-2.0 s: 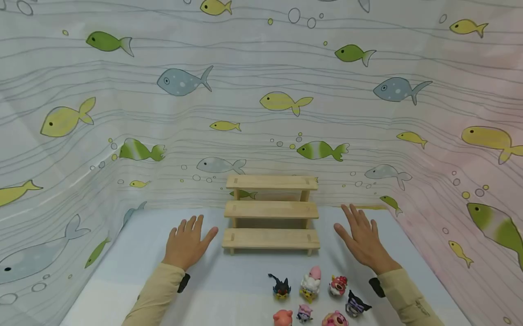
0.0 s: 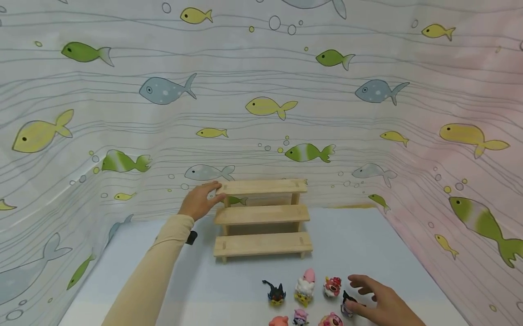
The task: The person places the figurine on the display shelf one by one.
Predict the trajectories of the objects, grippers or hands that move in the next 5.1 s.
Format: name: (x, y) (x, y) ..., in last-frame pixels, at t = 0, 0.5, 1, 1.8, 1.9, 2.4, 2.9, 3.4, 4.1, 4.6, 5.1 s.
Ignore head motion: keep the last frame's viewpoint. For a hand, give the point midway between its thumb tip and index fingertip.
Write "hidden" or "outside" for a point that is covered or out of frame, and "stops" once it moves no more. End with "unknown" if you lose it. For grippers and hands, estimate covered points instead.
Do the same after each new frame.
black and purple Kuromi figurine: (348, 304) (351, 304) (351, 304) (350, 303) (351, 302) (352, 283) (344, 261) (330, 237) (300, 210) (275, 186) (258, 178)
right hand: (343, 291) (339, 302) (340, 307) (341, 305) (342, 304) (343, 286) (338, 263) (324, 241) (293, 212) (267, 188) (251, 177)

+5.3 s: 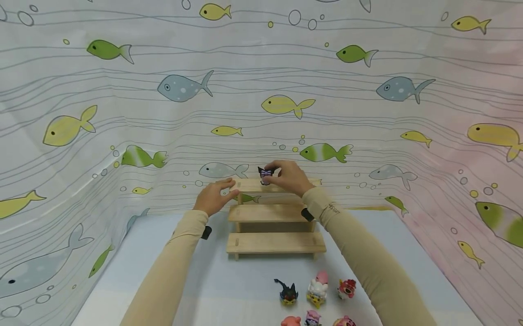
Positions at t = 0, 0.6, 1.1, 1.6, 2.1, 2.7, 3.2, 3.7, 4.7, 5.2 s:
black and purple Kuromi figurine: (266, 175) (253, 177) (248, 178) stops
right hand: (259, 175) (246, 175) (241, 177) (241, 177) (243, 173) (258, 176) (265, 189) (288, 208) (336, 246) (345, 269)

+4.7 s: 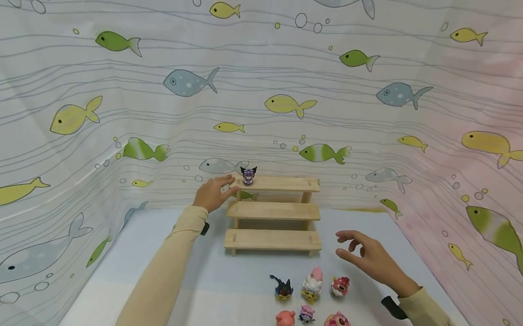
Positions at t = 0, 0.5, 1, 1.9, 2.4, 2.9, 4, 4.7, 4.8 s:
pink bear figurine with red hat: (339, 286) (339, 286) (339, 286) (340, 285) (339, 285) (340, 280) (325, 235) (305, 220) (302, 217)
right hand: (333, 244) (340, 266) (341, 274) (339, 286) (336, 286) (338, 281) (323, 237) (303, 220) (301, 218)

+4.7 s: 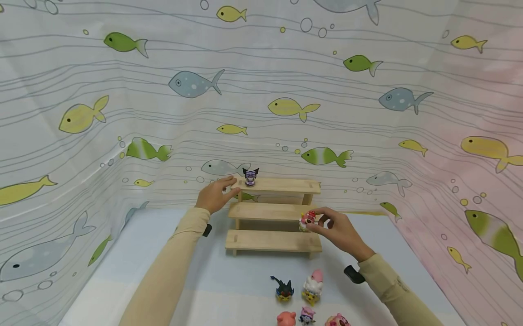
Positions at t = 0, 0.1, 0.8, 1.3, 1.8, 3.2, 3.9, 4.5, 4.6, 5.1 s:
pink bear figurine with red hat: (307, 221) (305, 218) (283, 194) (276, 178) stops
right hand: (305, 222) (303, 219) (281, 193) (272, 178) (269, 174) (274, 172) (291, 206) (314, 261) (317, 267) (317, 278)

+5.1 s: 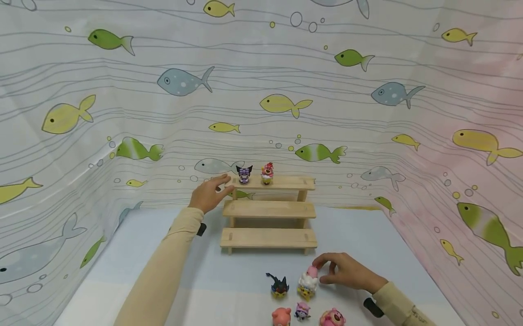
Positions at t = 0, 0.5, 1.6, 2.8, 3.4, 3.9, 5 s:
small round pink figurine: (312, 271) (312, 271) (313, 261) (303, 219) (293, 193) (286, 184) (286, 181)
right hand: (312, 275) (309, 275) (308, 262) (297, 221) (287, 196) (282, 184) (280, 181)

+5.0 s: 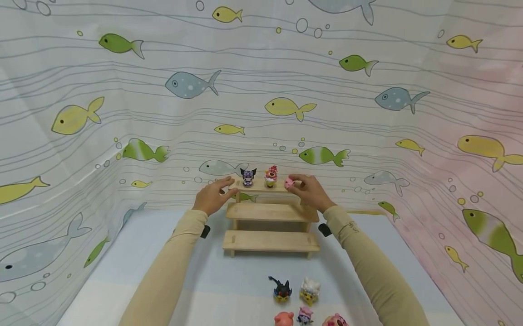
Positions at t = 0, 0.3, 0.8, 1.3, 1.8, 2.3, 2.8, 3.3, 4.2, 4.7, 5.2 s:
right hand: (284, 183) (283, 183) (286, 181) (298, 186) (330, 211) (341, 254) (352, 294) (355, 322) outside outside (359, 316)

